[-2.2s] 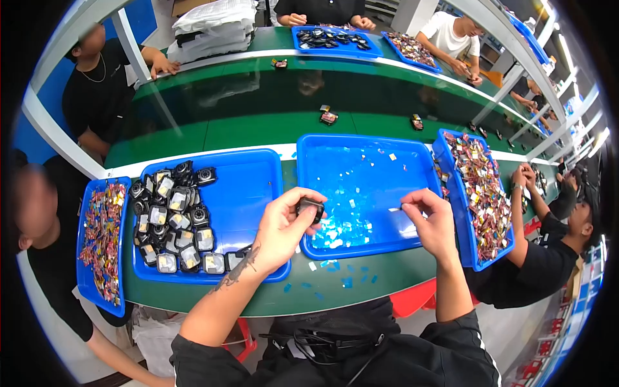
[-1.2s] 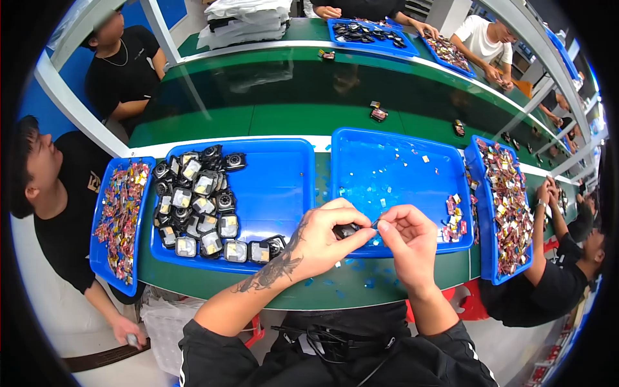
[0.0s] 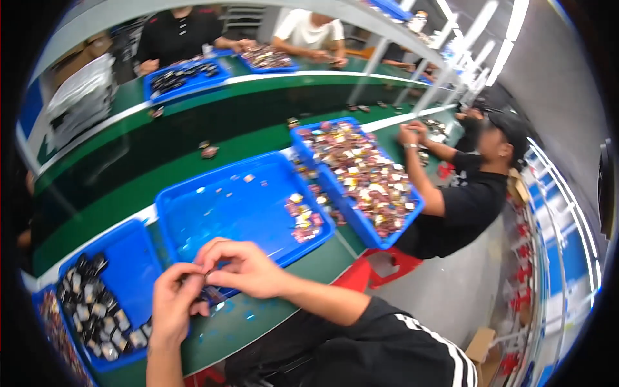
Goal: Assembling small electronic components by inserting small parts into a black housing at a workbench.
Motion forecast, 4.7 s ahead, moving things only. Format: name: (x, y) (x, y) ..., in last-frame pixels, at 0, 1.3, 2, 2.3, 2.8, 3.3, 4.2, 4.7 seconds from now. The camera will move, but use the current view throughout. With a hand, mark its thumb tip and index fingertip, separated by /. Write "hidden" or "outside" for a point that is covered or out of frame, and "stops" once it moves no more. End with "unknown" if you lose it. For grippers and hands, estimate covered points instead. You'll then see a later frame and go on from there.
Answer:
black square housing: (201, 290) (186, 261) (193, 264) (198, 261) (194, 268) (198, 268) (204, 265) (183, 268)
small wired circuit board with battery: (213, 293) (192, 280) (195, 287) (198, 290) (201, 289) (201, 292) (211, 272) (183, 272)
left hand: (199, 278)/(201, 272) (209, 274)/(203, 244) (211, 276)/(207, 248) (208, 274)/(204, 247) (212, 281)/(215, 264) (218, 280)/(217, 264) (219, 277)/(215, 256) (214, 261)/(198, 234)
right hand: (212, 278)/(208, 269) (216, 264)/(210, 256) (217, 263)/(218, 260) (214, 281)/(221, 265) (230, 270)/(226, 261) (233, 274)/(227, 268) (229, 270)/(239, 259) (223, 257)/(217, 234)

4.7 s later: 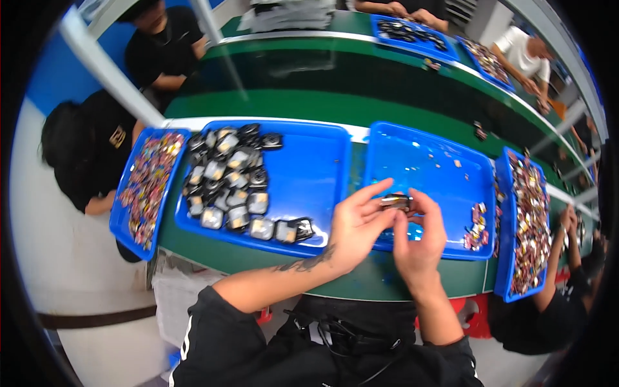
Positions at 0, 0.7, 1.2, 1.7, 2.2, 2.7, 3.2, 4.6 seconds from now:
black square housing: (396, 202) (391, 111) (406, 112) stops
black square housing: (285, 231) (285, 231) (288, 234) (324, 199) (366, 188) (367, 188) (382, 204) (359, 198)
small wired circuit board with battery: (403, 206) (385, 108) (403, 109) stops
small wired circuit board with battery: hidden hidden hidden hidden (454, 199) (440, 209) (469, 208) hidden
right hand: (399, 213)/(411, 190) (395, 114)/(402, 100) (471, 195)/(475, 185) (474, 224)/(479, 220) (460, 209)/(463, 204) (445, 195)/(449, 192) (465, 193)/(467, 193) (387, 192)/(393, 188)

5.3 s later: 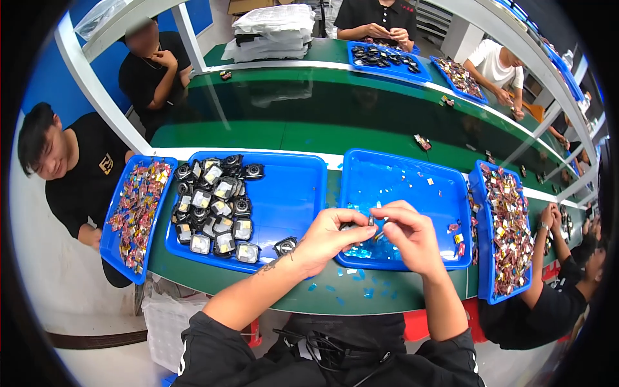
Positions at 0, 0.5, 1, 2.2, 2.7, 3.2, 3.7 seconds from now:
black square housing: (354, 226) (356, 205) (369, 210) (373, 218) (358, 202) (361, 205) (369, 226)
small wired circuit board with battery: (378, 235) (384, 239) (369, 236) (364, 250) (357, 231) (359, 230) (376, 246)
left hand: (372, 232)/(372, 230) (356, 205)/(356, 188) (363, 222)/(367, 198) (363, 235)/(370, 210) (350, 213)/(352, 192) (350, 216)/(354, 193) (364, 242)/(371, 229)
right hand: (384, 229)/(378, 216) (392, 235)/(392, 227) (379, 235)/(375, 224) (376, 228)/(387, 229) (368, 239)/(377, 221) (365, 246)/(372, 226) (387, 244)/(388, 236)

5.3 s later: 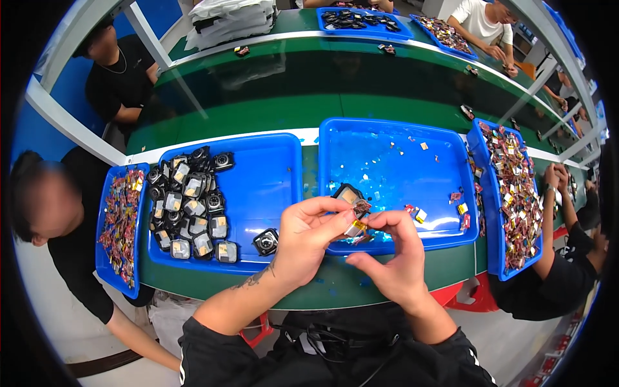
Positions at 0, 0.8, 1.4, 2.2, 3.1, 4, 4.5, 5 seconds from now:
black square housing: (347, 197) (348, 203) (350, 206) (346, 209) (370, 103) stops
black square housing: (266, 242) (266, 242) (266, 242) (266, 242) (313, 206) (344, 210) (337, 201) (341, 202)
small wired circuit board with battery: (359, 219) (357, 220) (356, 229) (356, 217) (374, 107) stops
small wired circuit board with battery: hidden hidden hidden hidden hidden (363, 230) (362, 213) (363, 208)
left hand: (346, 215)/(351, 208) (347, 214)/(354, 207) (356, 228)/(361, 213) (354, 220)/(356, 194) (307, 205)/(313, 200) (360, 237)/(368, 218) (358, 222)/(359, 213) (356, 216)/(364, 217)
right hand: (355, 246)/(371, 226) (428, 187)/(426, 179) (373, 215)/(376, 210) (360, 214)/(375, 196) (330, 192)/(320, 190) (388, 235)/(383, 229) (362, 199)/(370, 203) (381, 213)/(373, 194)

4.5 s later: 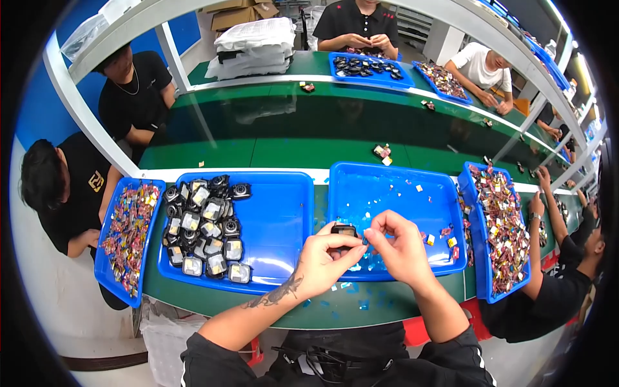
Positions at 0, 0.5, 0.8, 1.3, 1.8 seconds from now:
black square housing: (343, 233) (346, 234) (341, 227) (355, 227) (362, 228)
small wired circuit board with battery: (366, 244) (366, 239) (365, 241) (350, 255) (361, 254)
left hand: (362, 251)/(363, 244) (360, 246)/(367, 247) (345, 233)/(346, 210) (350, 240)/(355, 215) (355, 244)/(361, 216)
right hand: (366, 232)/(373, 235) (382, 245)/(375, 228) (386, 238)/(387, 230) (363, 236)/(365, 231) (365, 239)/(366, 234)

